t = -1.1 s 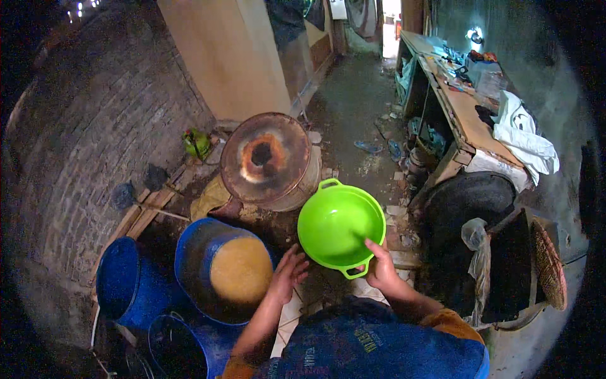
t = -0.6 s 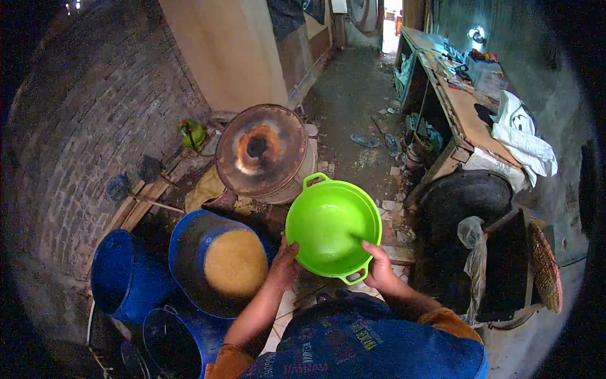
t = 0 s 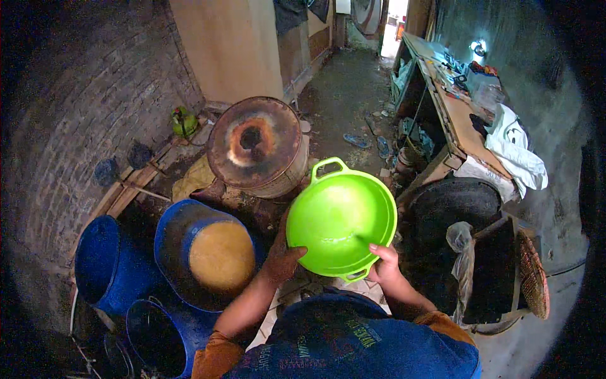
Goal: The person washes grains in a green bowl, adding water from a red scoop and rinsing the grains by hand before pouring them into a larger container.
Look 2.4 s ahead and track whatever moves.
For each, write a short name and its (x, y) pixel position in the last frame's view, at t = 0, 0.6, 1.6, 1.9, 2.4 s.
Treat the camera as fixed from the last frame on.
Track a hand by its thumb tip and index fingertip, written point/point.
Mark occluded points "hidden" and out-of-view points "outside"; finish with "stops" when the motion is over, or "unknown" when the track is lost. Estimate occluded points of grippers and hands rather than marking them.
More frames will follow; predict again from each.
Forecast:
green plastic bowl with handles: (341, 223) (348, 189) (265, 261) (353, 207) (459, 143)
left hand: (307, 249)/(298, 215) (234, 231)/(251, 221) (217, 263)/(238, 250) (215, 270)/(233, 262) (212, 253)/(225, 252)
right hand: (372, 245)/(360, 228) (352, 229)/(394, 195) (279, 294)/(286, 250) (344, 244)/(381, 209) (447, 170)/(466, 144)

